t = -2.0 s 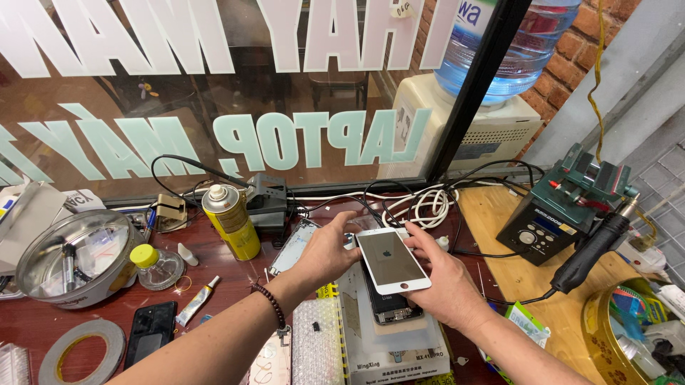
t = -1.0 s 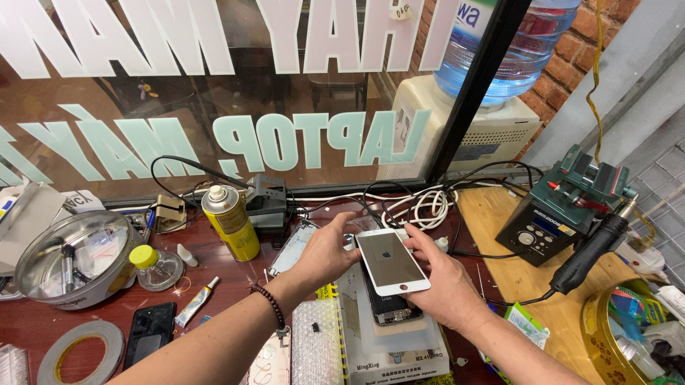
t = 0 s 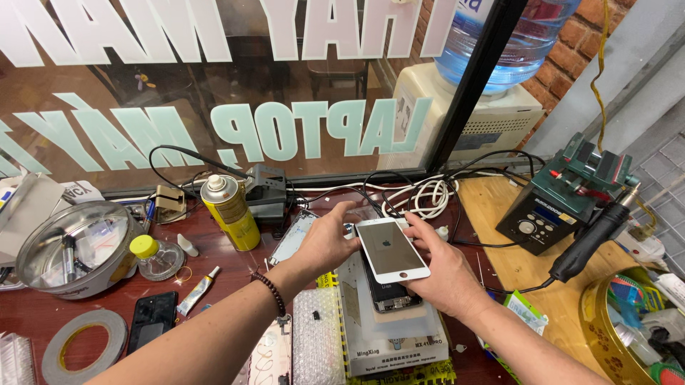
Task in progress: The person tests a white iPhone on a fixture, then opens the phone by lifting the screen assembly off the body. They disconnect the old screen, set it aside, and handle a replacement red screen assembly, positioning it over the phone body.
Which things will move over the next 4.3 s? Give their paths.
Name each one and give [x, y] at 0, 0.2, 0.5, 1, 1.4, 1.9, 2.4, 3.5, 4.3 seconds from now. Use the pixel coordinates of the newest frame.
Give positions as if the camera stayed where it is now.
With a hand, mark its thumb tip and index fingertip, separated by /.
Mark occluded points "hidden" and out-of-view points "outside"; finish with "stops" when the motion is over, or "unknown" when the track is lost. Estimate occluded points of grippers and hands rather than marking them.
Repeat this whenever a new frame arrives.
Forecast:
silver iPhone body with battery: [392, 289] [392, 289] [392, 289] [392, 289] [392, 289] [392, 289] [392, 289] [386, 295] [373, 269]
left hand: [362, 242]/[354, 203] [360, 241]/[354, 203] [362, 241]/[355, 203] [363, 242]/[354, 203] [363, 241]/[354, 203] [362, 241]/[353, 202] [361, 242]/[353, 203] [351, 235]/[359, 203] [368, 225]/[362, 221]
right hand: [394, 277]/[407, 211] [392, 278]/[410, 212] [391, 284]/[409, 214] [392, 284]/[409, 214] [392, 284]/[409, 214] [392, 284]/[409, 216] [390, 285]/[408, 215] [382, 282]/[407, 213] [377, 299]/[405, 234]

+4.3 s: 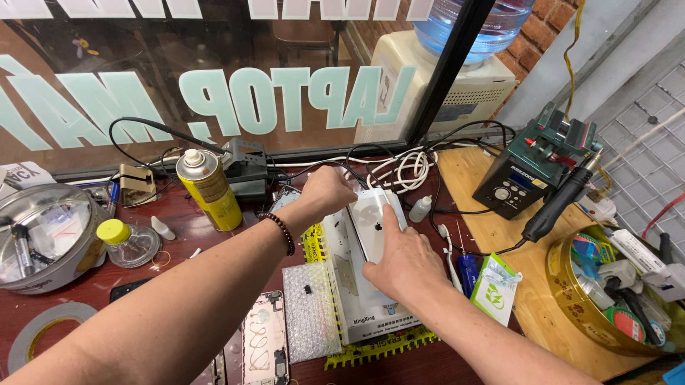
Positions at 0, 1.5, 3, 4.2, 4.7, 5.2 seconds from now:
white iPhone screen assembly: [374, 225] [374, 200] [411, 172] [377, 210] [370, 225] [382, 203]
silver iPhone body with battery: [363, 242] [364, 204] [400, 199] [359, 218] [357, 246] [381, 246]
left hand: [353, 199]/[347, 195] [373, 199]/[380, 179] [372, 200]/[378, 176] [357, 205]/[370, 212] [341, 223]/[342, 189] [360, 210]/[350, 192]
right hand: [369, 270]/[394, 205] [374, 249]/[380, 178] [437, 207]/[389, 201] [377, 256]/[393, 184] [367, 268]/[389, 199] [426, 177]/[427, 191]

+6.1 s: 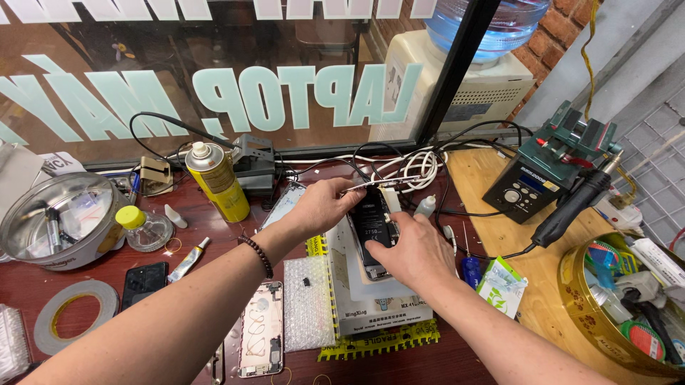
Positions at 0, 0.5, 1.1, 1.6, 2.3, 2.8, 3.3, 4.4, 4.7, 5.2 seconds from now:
white iPhone screen assembly: [377, 183] [377, 180] [375, 179] [377, 178] [379, 211] [377, 211] [377, 209] [377, 210] [377, 216] [374, 215]
silver iPhone body with battery: [372, 231] [372, 228] [381, 250] [381, 250] [381, 250] [381, 250] [381, 250] [381, 250] [381, 250] [382, 256]
left hand: [362, 194]/[358, 190] [361, 193]/[356, 190] [360, 194]/[355, 193] [360, 194]/[354, 190] [353, 216]/[346, 191] [358, 220]/[345, 187] [357, 216]/[343, 183] [355, 217]/[342, 177] stops
right hand: [370, 248]/[395, 218] [364, 237]/[387, 207] [364, 248]/[378, 200] [365, 247]/[375, 201] [407, 234]/[405, 213] [403, 233]/[404, 209] [405, 229]/[404, 208] [407, 236]/[410, 207] [404, 243]/[405, 214] [398, 263]/[401, 241]

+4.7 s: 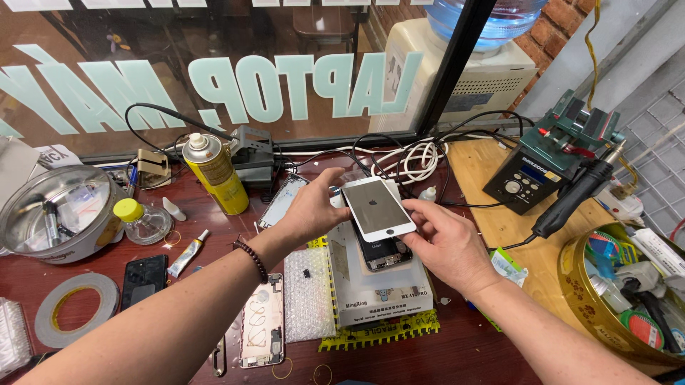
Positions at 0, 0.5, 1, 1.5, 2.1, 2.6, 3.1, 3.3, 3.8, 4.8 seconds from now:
white iPhone screen assembly: [377, 207] [374, 207] [369, 196] [364, 192] [373, 200] [377, 211] stops
silver iPhone body with battery: [382, 248] [382, 247] [380, 239] [382, 234] [382, 247] stops
left hand: [354, 214]/[341, 171] [352, 212]/[338, 172] [350, 203]/[332, 171] [341, 201]/[328, 173] [351, 207]/[333, 173] [351, 214]/[338, 174] [351, 216]/[338, 173] [351, 216]/[339, 171] [358, 215]/[337, 170] [357, 216]/[336, 168]
right hand: [404, 234]/[405, 205] [398, 255]/[401, 233] [403, 248]/[398, 233] [394, 236]/[394, 235] [397, 236]/[407, 208] [395, 243]/[396, 207] [404, 241]/[404, 208] [417, 241]/[397, 216] [440, 211]/[403, 199] [401, 188]/[373, 193]

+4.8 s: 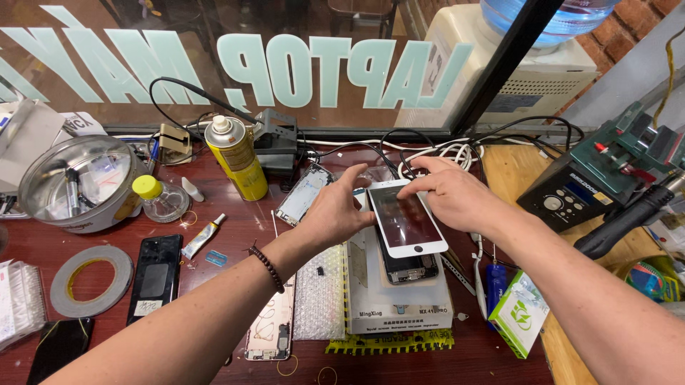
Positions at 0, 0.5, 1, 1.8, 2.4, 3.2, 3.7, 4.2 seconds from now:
right hand: [430, 194]/[399, 195] [413, 195]/[386, 197] [430, 210]/[399, 213] [456, 200]/[426, 194] [430, 229]/[401, 234] [443, 223]/[414, 226] [447, 217]/[418, 219] [442, 217]/[412, 215]

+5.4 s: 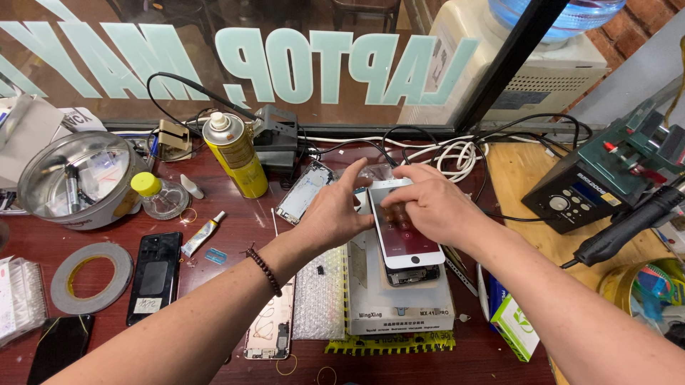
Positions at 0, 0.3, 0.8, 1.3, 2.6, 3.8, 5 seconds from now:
right hand: [417, 203]/[390, 202] [412, 187]/[383, 184] [435, 200]/[407, 199] [432, 241]/[401, 240] [415, 192]/[390, 190] [417, 191]/[390, 187] [415, 187]/[390, 184]

